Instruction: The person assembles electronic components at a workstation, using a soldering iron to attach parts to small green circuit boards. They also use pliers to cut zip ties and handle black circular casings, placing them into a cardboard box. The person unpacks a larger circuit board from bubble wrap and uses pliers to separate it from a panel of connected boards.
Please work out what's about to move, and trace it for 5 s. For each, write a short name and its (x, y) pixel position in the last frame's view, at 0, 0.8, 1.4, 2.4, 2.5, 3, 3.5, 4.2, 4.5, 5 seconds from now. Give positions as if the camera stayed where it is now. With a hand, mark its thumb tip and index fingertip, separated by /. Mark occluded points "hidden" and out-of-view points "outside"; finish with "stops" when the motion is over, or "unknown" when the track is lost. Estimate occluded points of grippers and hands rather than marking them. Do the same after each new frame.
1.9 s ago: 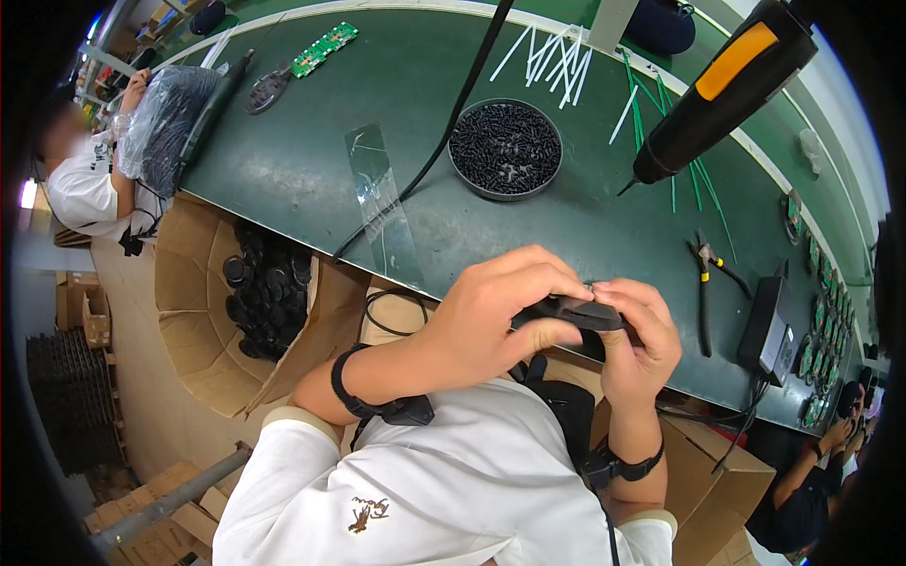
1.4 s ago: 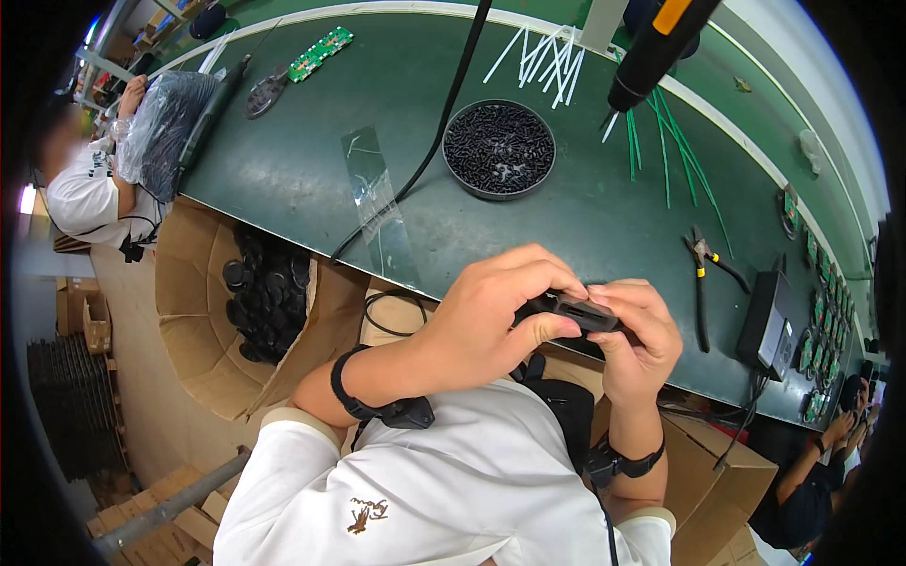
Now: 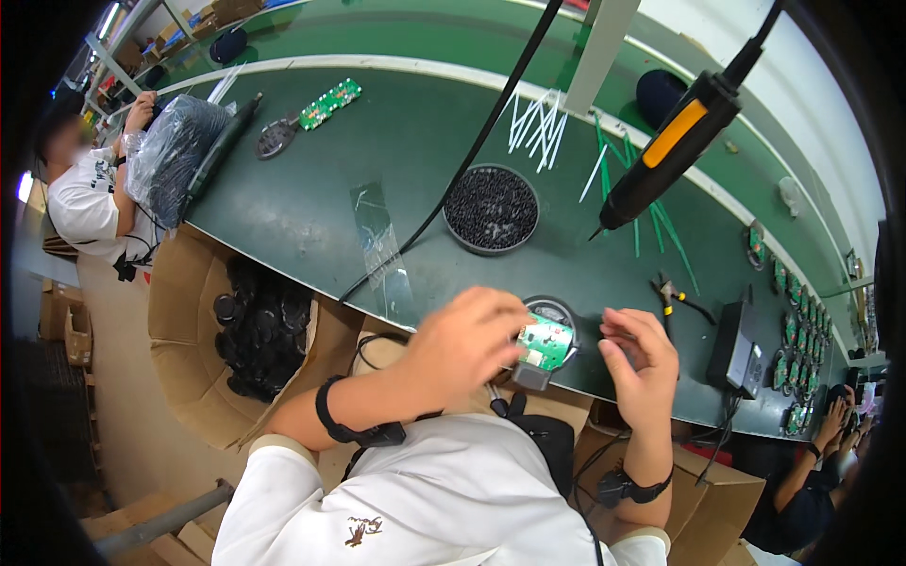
navy spherical speaker housing: (661, 96) (684, 112) (660, 219) (634, 258) (633, 257) (629, 255) (650, 264) (696, 123) (697, 123) (705, 139)
black and yellow cutting pliers: (671, 300) (671, 300) hidden (678, 298) (676, 293) (678, 290) (688, 316) (683, 326) stops
white zip tie: hidden (709, 98) (713, 204) (718, 274) (719, 279) (722, 275) (707, 250) (528, 160) hidden hidden
left hand: (520, 355)/(533, 319) (530, 343)/(536, 334) (617, 288)/(634, 274) (648, 301)/(679, 254) (648, 301)/(680, 254) (655, 295)/(675, 257) (643, 249)/(641, 246) (511, 186)/(510, 182) (493, 225)/(496, 210) (494, 223)/(486, 218)
right hand: (602, 343)/(609, 311) (694, 147)/(711, 118) (637, 278)/(665, 246) (662, 310)/(679, 293) (662, 305)/(679, 290) (663, 297)/(678, 283) (671, 326)/(703, 307) (701, 146)/(723, 134) (697, 133)/(712, 119) (664, 261)/(667, 226)

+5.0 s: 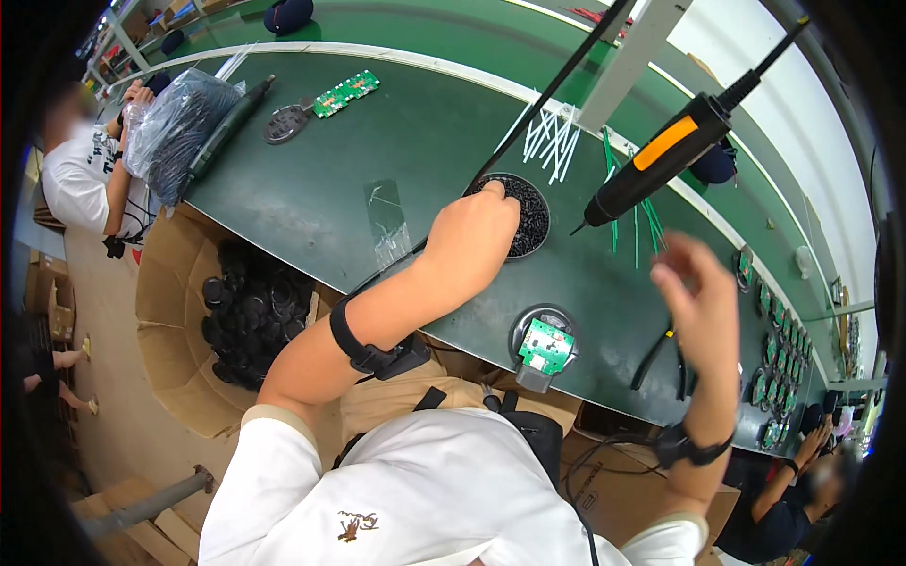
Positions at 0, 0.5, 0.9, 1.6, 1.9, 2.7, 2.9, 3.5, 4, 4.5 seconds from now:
round black plastic casing: (544, 341) (544, 341) (542, 347) (546, 346) (547, 347) (545, 345) (546, 346) (547, 341) (572, 349) (591, 363)
small green circuit board: (545, 345) (545, 345) (545, 348) (546, 348) (547, 348) (548, 345) (549, 346) (550, 344) (570, 361) (589, 373)
black and orange electric screwdriver: (658, 158) (658, 158) (695, 248) (678, 283) (679, 291) (670, 294) (670, 294) (654, 270) (641, 86) (641, 86)
left hand: (503, 230)/(497, 224) (517, 235)/(522, 231) (528, 318)/(533, 309) (531, 329)/(540, 314) (533, 336)/(545, 315) (537, 345)/(548, 311) (539, 341)/(549, 311) (535, 342)/(543, 312) (539, 395)/(585, 339) (553, 401)/(606, 354)
right hand: (663, 280)/(667, 247) (636, 189)/(662, 142) (647, 267)/(644, 215) (614, 276)/(621, 215) (602, 285)/(622, 226) (580, 282)/(609, 240) (571, 289)/(603, 269) (573, 277)/(601, 242) (596, 352)/(601, 323) (607, 374)/(620, 341)

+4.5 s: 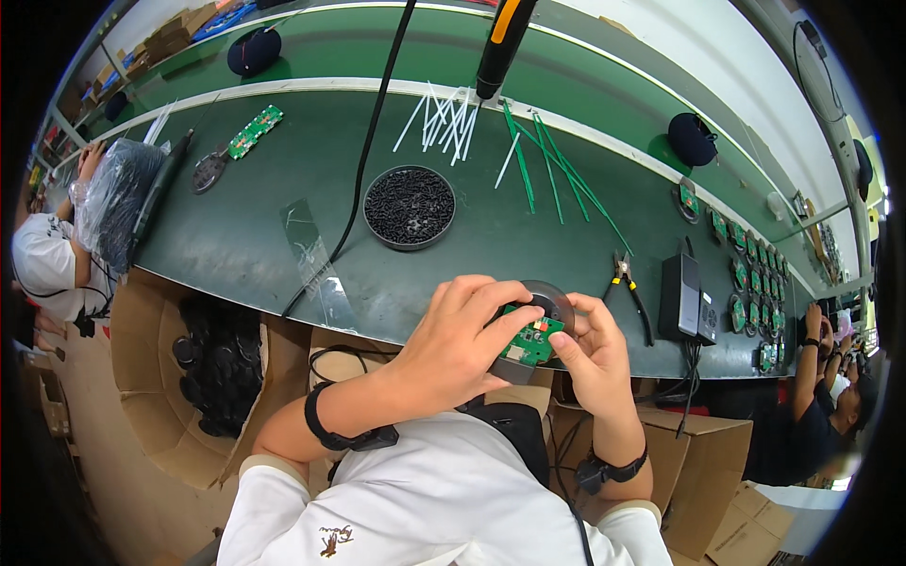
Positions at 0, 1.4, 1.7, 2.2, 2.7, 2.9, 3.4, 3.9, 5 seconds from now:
round black plastic casing: (532, 328) (773, 333) hidden hidden hidden hidden hidden hidden hidden
small green circuit board: (531, 338) (774, 331) hidden hidden hidden hidden hidden hidden hidden
navy spherical speaker housing: (255, 51) (255, 51) (255, 51) (255, 51) (286, 36) (306, 45) (255, 65) (439, 310) (436, 316)
black and yellow cutting pliers: (624, 280) (624, 280) (624, 280) (624, 280) (624, 280) (624, 280) (623, 286) (672, 267) (523, 334)
white zip tie: hidden hidden hidden (253, 45) (319, 5) (336, 14) outside (552, 290) (587, 310)
left hand: (503, 375)/(537, 313) (452, 312)/(461, 297) (458, 310)/(465, 300) (482, 306)/(480, 301) (302, 39)/(299, 30) (308, 44)/(309, 39) (279, 97)/(243, 84) (442, 390)/(458, 338) (494, 344)/(515, 309)
right hand: (551, 336)/(557, 298) (778, 330)/(781, 332) (774, 312)/(769, 310) (773, 261)/(772, 258) (699, 326)/(701, 317) (610, 325)/(612, 324) (602, 308)/(616, 318) (688, 312)/(666, 289) (517, 347)/(519, 317)

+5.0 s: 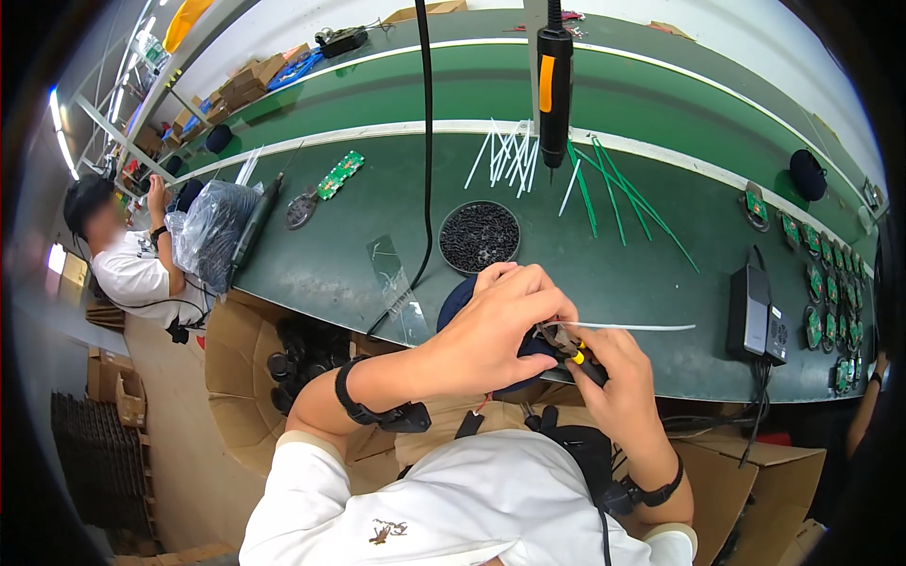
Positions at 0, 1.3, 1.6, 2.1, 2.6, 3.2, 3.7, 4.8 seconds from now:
navy spherical speaker housing: (488, 333) (605, 312) (696, 131) (678, 110) (677, 104) (591, 140) stops
black and yellow cutting pliers: (576, 352) hidden (629, 299) stops
round black plastic casing: (302, 209) (302, 209) (302, 209) (302, 209) (302, 209) (302, 209) (302, 209) (496, 332)
small green circuit board: (348, 164) (348, 164) (348, 164) (348, 164) (350, 165) (451, 252) (534, 229) (583, 313)
small green circuit board: (330, 185) (330, 185) (330, 185) (330, 185) (352, 209) (402, 260) (399, 231) (406, 198)
white zip tie: (630, 327) (495, 144) hidden hidden hidden hidden hidden hidden
left hand: (549, 361)/(565, 327) (498, 181)/(495, 175) (528, 172)/(516, 155) (530, 180)/(527, 179) (342, 185)/(331, 170) (395, 269)/(394, 247) (406, 226)/(401, 209) (507, 386)/(521, 359)
right hand: (577, 367)/(577, 337) (641, 400)/(682, 349) (714, 165)/(730, 146) (686, 123)/(699, 107) (705, 118)/(708, 88) (485, 305)/(503, 227) (496, 232)/(509, 228) (575, 318)/(588, 286)

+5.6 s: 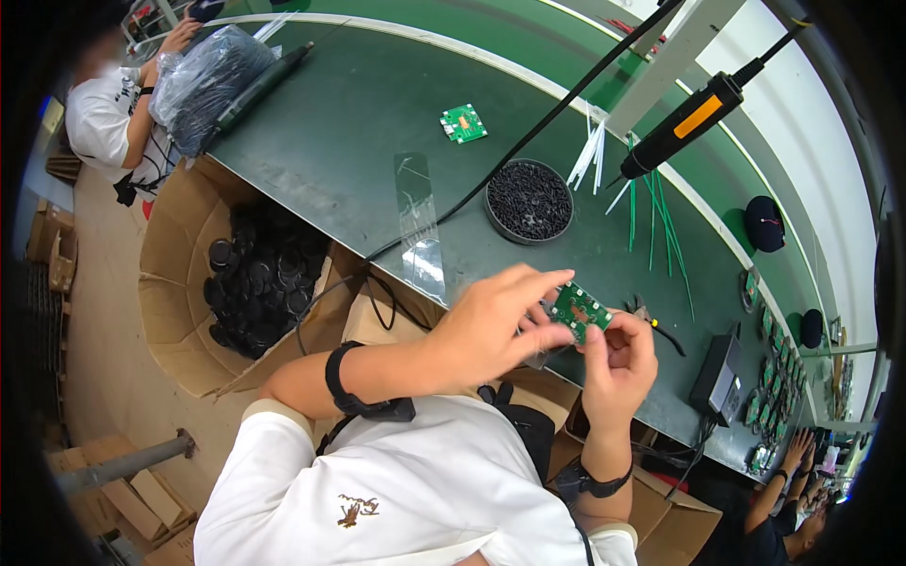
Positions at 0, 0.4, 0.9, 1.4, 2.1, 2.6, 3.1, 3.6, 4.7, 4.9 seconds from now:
round black plastic casing: (538, 340) (538, 340) (543, 314) (556, 326) (562, 339) (565, 340) (564, 341) (566, 333) (549, 341) (551, 341)
small green circuit board: (579, 311) (564, 322) (554, 324) hidden hidden hidden hidden hidden hidden hidden
left hand: (558, 319)/(570, 279) (550, 338)/(567, 272) (513, 351)/(541, 321) (546, 340)/(554, 308) (538, 346)/(555, 321) (541, 344)/(557, 320) (542, 342)/(557, 321) (546, 344)/(560, 319) (535, 352)/(549, 325) (534, 352)/(549, 325)
right hand: (583, 329)/(599, 315) (575, 330)/(584, 305) (559, 349)/(575, 320) (560, 338)/(572, 320) (555, 349)/(571, 331) (555, 350)/(571, 330) (554, 348)/(571, 333) (561, 346)/(577, 332) (549, 353)/(573, 343) (553, 349)/(573, 345)

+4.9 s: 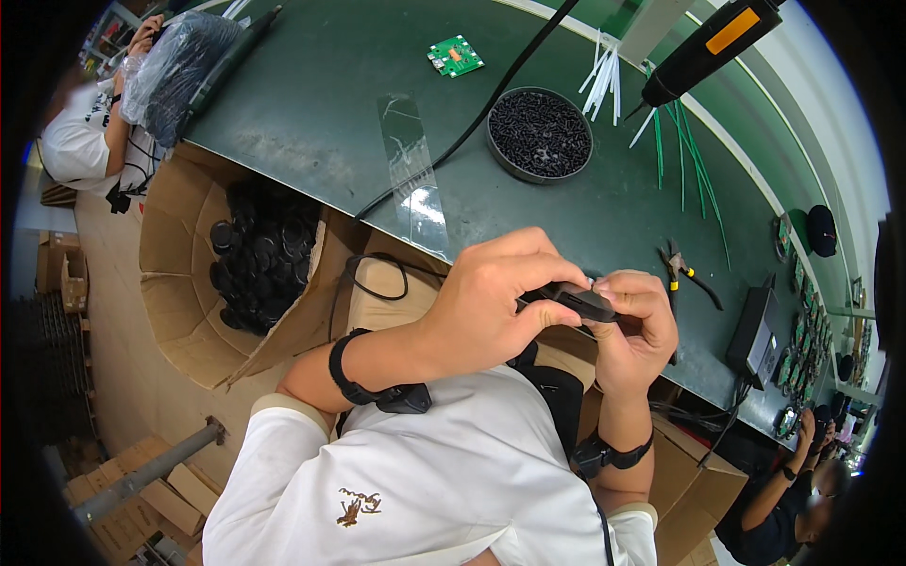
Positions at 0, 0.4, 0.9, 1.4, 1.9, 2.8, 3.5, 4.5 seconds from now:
black and orange electric screwdriver: (712, 47) (712, 47) (712, 47) (712, 47) (712, 47) (774, 196) (767, 213) (744, 207)
round black plastic casing: (579, 303) (583, 266) (570, 273) (574, 270) (576, 273) stops
small green circuit board: hidden (582, 257) (573, 275) (573, 275) (580, 276) stops
left hand: (559, 313)/(576, 282) (556, 286)/(575, 262) (546, 347)/(558, 288) (558, 347)/(567, 288) (541, 173)/(546, 163) (557, 212)/(563, 202) (566, 257)/(569, 241) (568, 274)/(584, 237)
right hand: (581, 308)/(604, 304) (589, 296)/(600, 282) (578, 292)/(596, 263) (580, 294)/(597, 261) (655, 237)/(682, 187) (731, 182)/(719, 143) (698, 200)/(711, 162) (637, 183)/(677, 159)

